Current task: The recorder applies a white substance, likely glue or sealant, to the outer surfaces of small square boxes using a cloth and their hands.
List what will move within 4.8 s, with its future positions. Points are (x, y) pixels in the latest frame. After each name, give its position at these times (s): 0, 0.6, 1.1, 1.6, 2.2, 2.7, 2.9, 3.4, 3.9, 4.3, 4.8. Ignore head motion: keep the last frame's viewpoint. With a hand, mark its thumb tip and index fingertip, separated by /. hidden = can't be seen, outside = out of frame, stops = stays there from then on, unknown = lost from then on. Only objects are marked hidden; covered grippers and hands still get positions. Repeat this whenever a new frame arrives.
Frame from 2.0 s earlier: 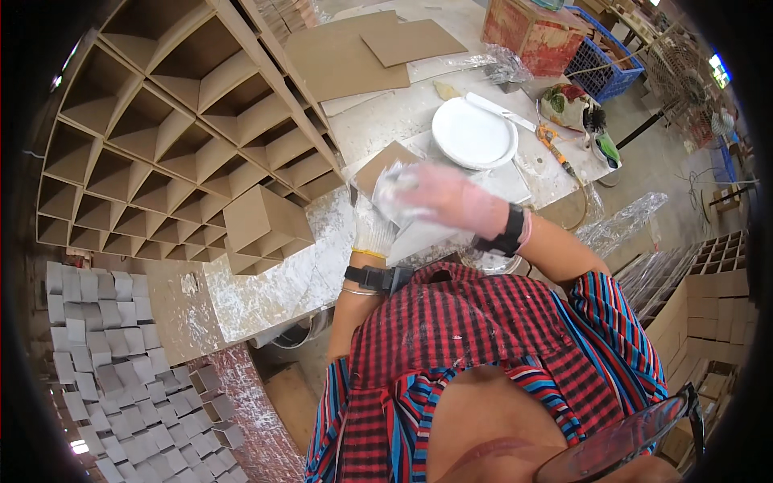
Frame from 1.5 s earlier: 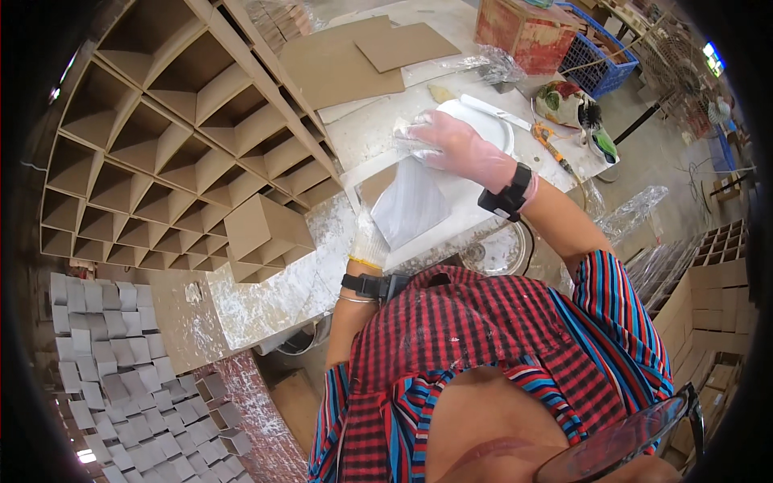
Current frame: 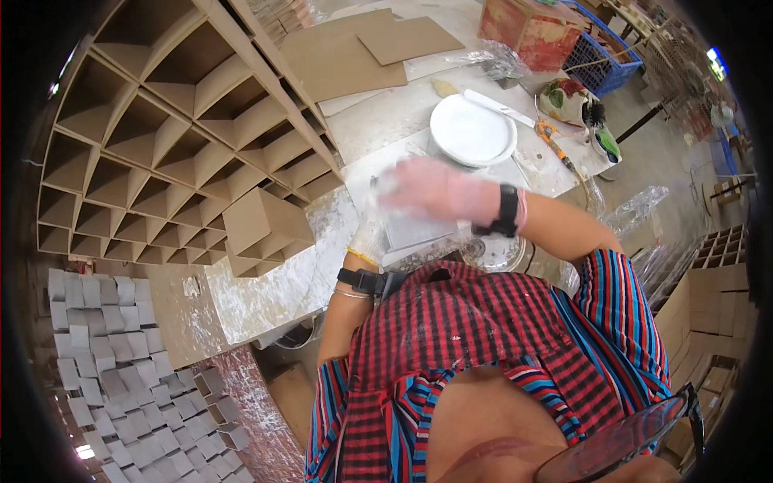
small square box: (417, 220) (408, 208) (361, 191) (368, 191) (375, 178) (384, 195) (400, 200) (397, 216) (416, 223) (396, 198) (397, 205)
white-stained cloth wad: (389, 192) (423, 136) (430, 141) (386, 157) (382, 191) (402, 185) (402, 140) (385, 205) (380, 205) (387, 242) (409, 231)
left hand: (376, 198)/(401, 194) (375, 190)/(396, 186) (339, 196)/(358, 178) (334, 191)/(356, 173) (366, 187)/(377, 176) (403, 194)/(397, 172) (349, 184)/(382, 179) (364, 188)/(389, 180) (382, 193)/(403, 188) (400, 219)/(403, 200) unknown
right hand: (405, 209)/(378, 202) (436, 152)/(410, 132) (443, 157)/(427, 119) (399, 176)/(379, 140) (393, 208)/(371, 192) (420, 195)/(396, 178) (409, 158)/(389, 136) (407, 209)/(380, 196) (395, 208)/(363, 195) (408, 244)/(374, 240) (427, 235)/(397, 224)

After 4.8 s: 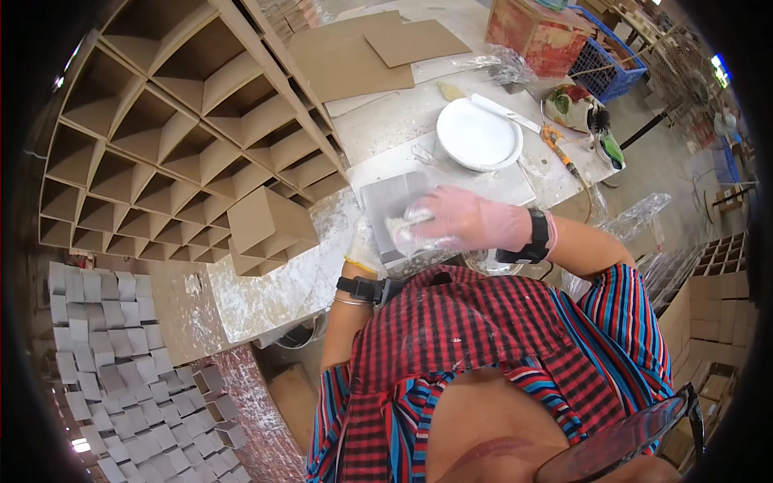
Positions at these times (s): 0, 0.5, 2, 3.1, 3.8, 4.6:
small square box: (402, 208) (403, 215) (371, 179) hidden hidden (424, 217)
white-stained cloth wad: (413, 233) (415, 163) (368, 214) (396, 177) (386, 164) (379, 180)
right hand: (431, 238)/(402, 226) (439, 173)/(411, 147) (384, 231)/(359, 215) (412, 191)/(388, 161) (403, 183)/(374, 159) (401, 195)/(368, 179)

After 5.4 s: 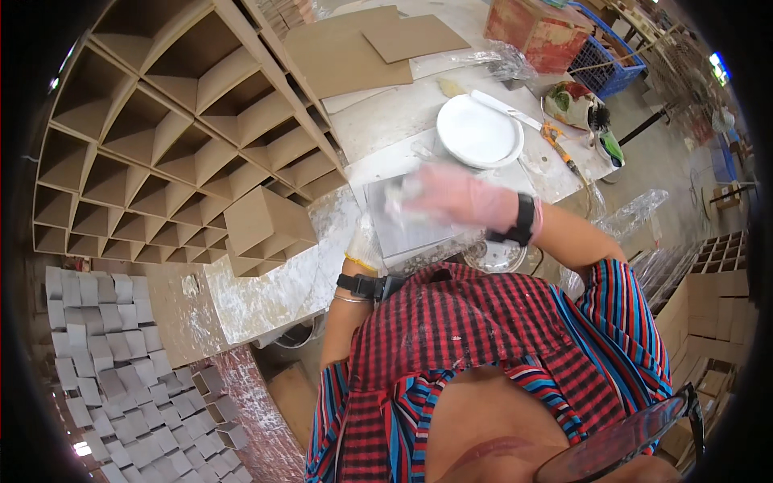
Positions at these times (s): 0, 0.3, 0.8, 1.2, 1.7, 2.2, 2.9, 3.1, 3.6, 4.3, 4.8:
small square box: (405, 219) (406, 219) (402, 201) (381, 194) (389, 198) (401, 211) (420, 215) (405, 199) (379, 196) (393, 201) (392, 210)
white-stained cloth wad: (405, 202) (404, 192) (432, 140) (436, 146) (422, 172) (404, 188) (383, 166) (415, 128) (422, 149) (384, 246) (405, 231)
left hand: (378, 201)/(398, 196) (376, 195)/(398, 191) (375, 204)/(391, 191) (356, 199)/(373, 180) (359, 193)/(380, 177) (375, 197)/(395, 188) (388, 200)/(404, 195) (376, 207)/(392, 196) (345, 192)/(366, 176) (376, 201)/(395, 192) (377, 204)/(394, 196)
right hand: (427, 213)/(401, 208) (422, 197)/(398, 181) (445, 144)/(428, 110) (455, 155)/(433, 119) (438, 188)/(413, 158) (421, 192)/(390, 177) (405, 188)/(372, 175) (427, 141)/(398, 111) (438, 162)/(411, 130) (413, 235)/(376, 236) (430, 231)/(392, 227)

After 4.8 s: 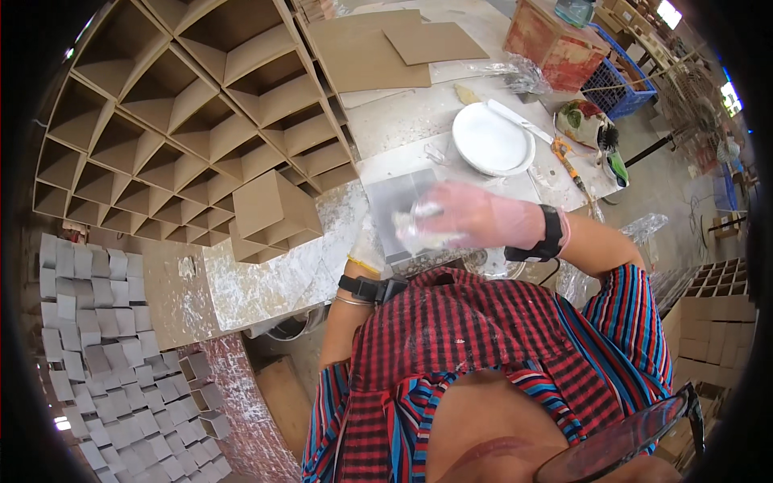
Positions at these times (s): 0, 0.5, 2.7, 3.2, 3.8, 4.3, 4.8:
small square box: (401, 209) (408, 205) (263, 392) (246, 431) (237, 429) (222, 454) (222, 454)
white-stained cloth wad: (418, 228) (446, 140) (382, 305) (284, 356) (260, 365) (248, 367) (273, 336)
left hand: (386, 201)/(404, 195) (375, 203)/(393, 192) (258, 391)/(252, 375) (235, 436)/(238, 424) (228, 437)/(240, 436) (218, 432)/(214, 432) (237, 336)/(232, 321)
right hand: (441, 231)/(406, 223) (455, 150)/(439, 116) (391, 304)/(365, 286) (287, 354)/(267, 344) (264, 367)/(255, 361) (251, 370)/(242, 358) (279, 341)/(261, 323)

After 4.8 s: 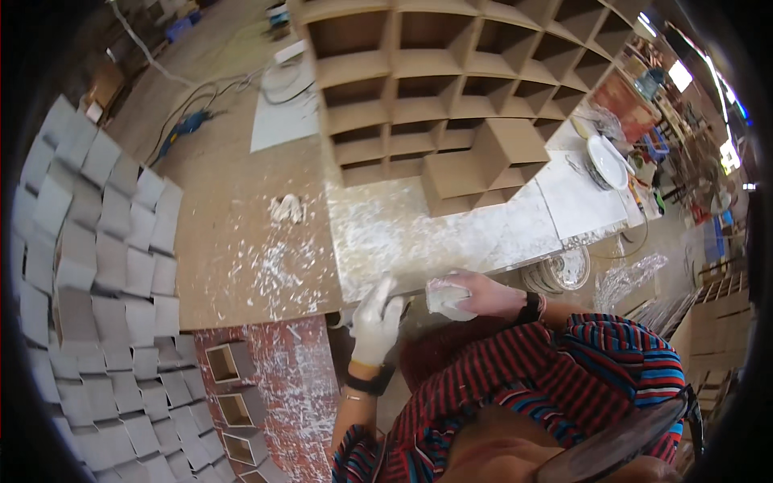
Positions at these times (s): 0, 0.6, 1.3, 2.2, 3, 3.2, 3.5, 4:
white-stained cloth wad: (448, 298) (578, 226) (575, 189) (569, 209) (578, 182) (580, 185) (585, 195) (579, 210)
small square box: (511, 151) (523, 148) (569, 199) (567, 201) (567, 199) (566, 198) (562, 198) (567, 195)
left hand: (394, 298)/(386, 278) (501, 163)/(486, 157) (548, 204)/(547, 202) (540, 202)/(536, 203) (542, 201)/(535, 202) (540, 201)/(534, 202) (539, 201)/(532, 202) (543, 198)/(536, 197)
right hand: (456, 304)/(433, 282) (580, 228)/(571, 208) (577, 193)/(572, 174) (573, 218)/(569, 200) (577, 175)/(574, 163) (581, 184)/(580, 171) (587, 201)/(588, 186) (581, 219)/(578, 202)

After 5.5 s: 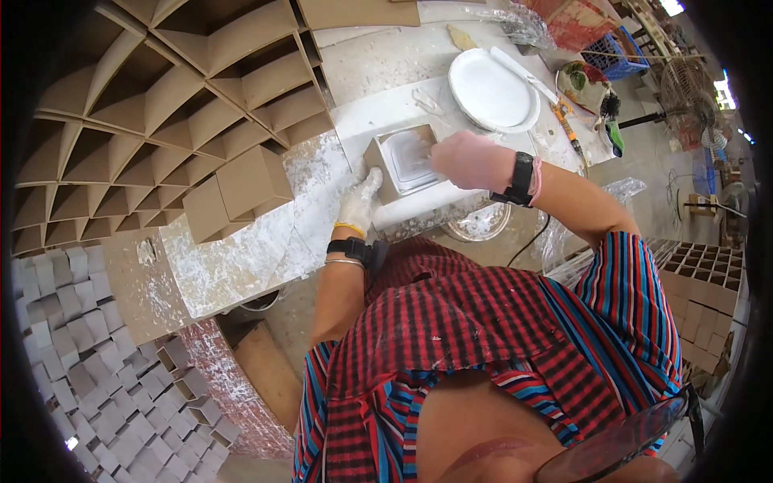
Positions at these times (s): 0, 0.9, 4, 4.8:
white-stained cloth wad: (429, 157) (401, 143) (450, 149) (440, 122)
left hand: (378, 167)/(373, 151) (375, 172)/(367, 155) (394, 161)/(375, 150) (395, 160)/(380, 147)
right hand: (456, 166)/(453, 165) (405, 148)/(403, 129) (464, 148)/(462, 146) (446, 121)/(446, 113)

